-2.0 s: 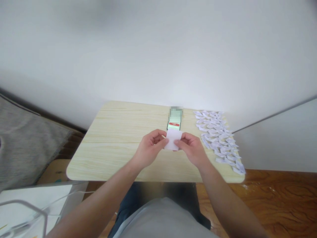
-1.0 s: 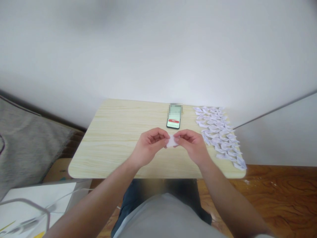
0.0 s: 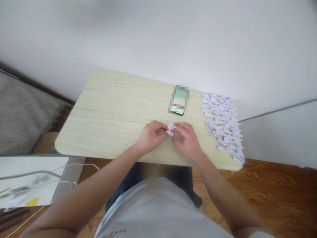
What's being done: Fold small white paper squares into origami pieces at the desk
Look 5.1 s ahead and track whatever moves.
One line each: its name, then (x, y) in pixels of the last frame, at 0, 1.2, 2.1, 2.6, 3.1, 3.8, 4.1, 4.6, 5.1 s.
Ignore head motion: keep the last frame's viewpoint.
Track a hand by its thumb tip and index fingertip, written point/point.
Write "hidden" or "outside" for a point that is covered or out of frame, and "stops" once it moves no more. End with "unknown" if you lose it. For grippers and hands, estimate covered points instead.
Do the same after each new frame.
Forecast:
small white origami paper: (170, 129) (166, 133) (167, 133) (167, 132) (166, 134) (165, 133) (165, 131) (166, 136) (166, 136)
left hand: (166, 134)/(169, 131) (159, 135)/(164, 133) (160, 136)/(166, 132) (160, 136)/(166, 133) (160, 136)/(165, 131) (159, 136)/(165, 132) (162, 133)/(163, 132) (164, 135)/(164, 132) (163, 136)/(164, 134)
right hand: (177, 137)/(172, 132) (169, 130)/(168, 130) (169, 130)/(169, 131) (170, 129)/(169, 129) (172, 137)/(168, 130) (168, 136)/(166, 131) (168, 135)/(165, 132) (167, 134)/(168, 132) (169, 135)/(169, 134)

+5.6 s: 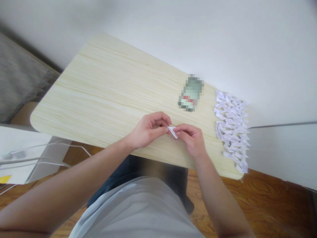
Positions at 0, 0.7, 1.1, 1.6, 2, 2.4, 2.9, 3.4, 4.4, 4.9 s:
left hand: (172, 130)/(171, 126) (172, 125)/(170, 130) (172, 125)/(170, 130) (171, 127)/(171, 129) (171, 127)/(171, 130) (173, 129)/(171, 131) (171, 129)/(170, 131) (172, 131)/(170, 133) (173, 127)/(171, 130) (172, 129)/(171, 129)
right hand: (176, 132)/(174, 130) (177, 130)/(178, 126) (175, 130)/(177, 128) (177, 127)/(175, 127) (176, 127)/(176, 128) (176, 129)/(176, 130) (175, 131)/(175, 131) (173, 132)/(174, 132) (180, 130)/(179, 125) (177, 131)/(179, 129)

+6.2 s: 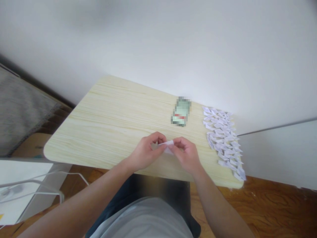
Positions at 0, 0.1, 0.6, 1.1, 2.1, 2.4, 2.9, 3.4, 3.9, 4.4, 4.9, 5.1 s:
left hand: (165, 145)/(166, 144) (165, 145)/(167, 142) (164, 153)/(168, 147) (164, 152)/(167, 144) (166, 150)/(165, 144) (167, 149)/(165, 146) (163, 147)/(165, 148) (165, 146)/(163, 147) (164, 144)/(162, 145) (163, 144)/(163, 142) (161, 143)/(163, 143) (160, 143)/(164, 143)
right hand: (170, 146)/(171, 146) (170, 145)/(171, 146) (170, 147)/(175, 138) (170, 147)/(173, 140) (168, 152)/(169, 140) (170, 152)/(169, 144) (171, 149)/(167, 147) (172, 147)/(172, 147) (171, 145)/(173, 146) (171, 146)/(174, 146) (172, 144)/(175, 146) (173, 143)/(173, 142)

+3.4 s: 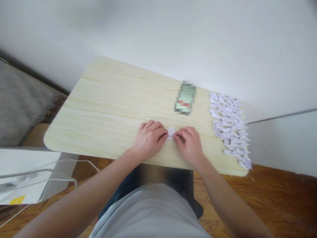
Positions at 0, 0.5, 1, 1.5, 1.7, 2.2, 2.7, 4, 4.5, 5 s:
small white origami paper: (171, 133) (170, 133) (170, 133) (169, 134) (169, 134) (168, 133) (168, 133) (168, 124) (170, 138) (167, 140)
left hand: (168, 135)/(166, 136) (167, 133)/(165, 134) (166, 133)/(167, 131) (163, 132)/(166, 132) (163, 132)/(167, 132) (163, 132)/(167, 131) (160, 133)/(165, 131) (162, 131)/(162, 131) (165, 142)/(163, 136) (163, 141)/(163, 137)
right hand: (176, 136)/(175, 136) (175, 134)/(177, 135) (175, 135)/(177, 135) (175, 132)/(179, 135) (176, 132)/(176, 131) (172, 133)/(173, 135) (173, 133)/(172, 127) (170, 129)/(173, 125) (171, 143)/(173, 141) (176, 142)/(175, 137)

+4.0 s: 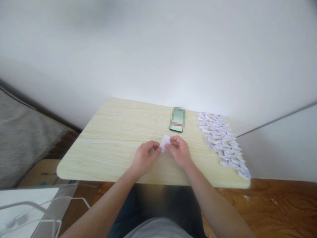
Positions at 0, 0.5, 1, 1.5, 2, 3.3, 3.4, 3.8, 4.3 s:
small white origami paper: (165, 142) (167, 153) (165, 155) (166, 153) (166, 153) (167, 155) stops
left hand: (160, 149)/(160, 150) (163, 157)/(162, 153) (162, 157)/(162, 153) (161, 158)/(161, 154) (163, 157)/(162, 154) (162, 158)/(161, 155) (163, 158)/(162, 155) (164, 157)/(162, 158) (163, 158)/(164, 159)
right hand: (166, 146)/(169, 143) (169, 158)/(171, 156) (172, 156)/(171, 153) (171, 160)/(172, 155) (171, 159)/(171, 157) (168, 160)/(171, 151) (168, 160)/(170, 153) (169, 159)/(173, 151) (169, 160)/(173, 151)

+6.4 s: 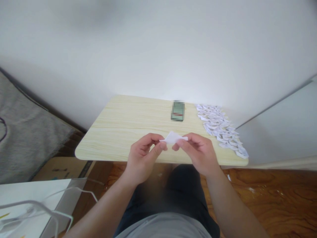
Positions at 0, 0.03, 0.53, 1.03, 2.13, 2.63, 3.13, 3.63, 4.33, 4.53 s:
small white origami paper: (172, 138) (173, 138) (173, 145) (168, 148) (168, 150) (169, 150) (170, 148) (170, 148) stops
left hand: (165, 144)/(163, 144) (165, 144)/(163, 144) (173, 153)/(174, 154) (167, 157)/(169, 152) (168, 157)/(170, 154) (168, 155)/(170, 149) (169, 150)/(170, 143) (167, 150)/(168, 147) (168, 163)/(170, 154) (166, 162)/(170, 152)
right hand: (180, 142)/(177, 147) (180, 142)/(178, 147) (184, 146)/(179, 155) (182, 152)/(182, 151) (184, 154)/(182, 151) (185, 153)/(182, 152) (175, 147)/(175, 146) (175, 147)/(176, 147) (176, 149)/(177, 147) (175, 148)/(176, 142)

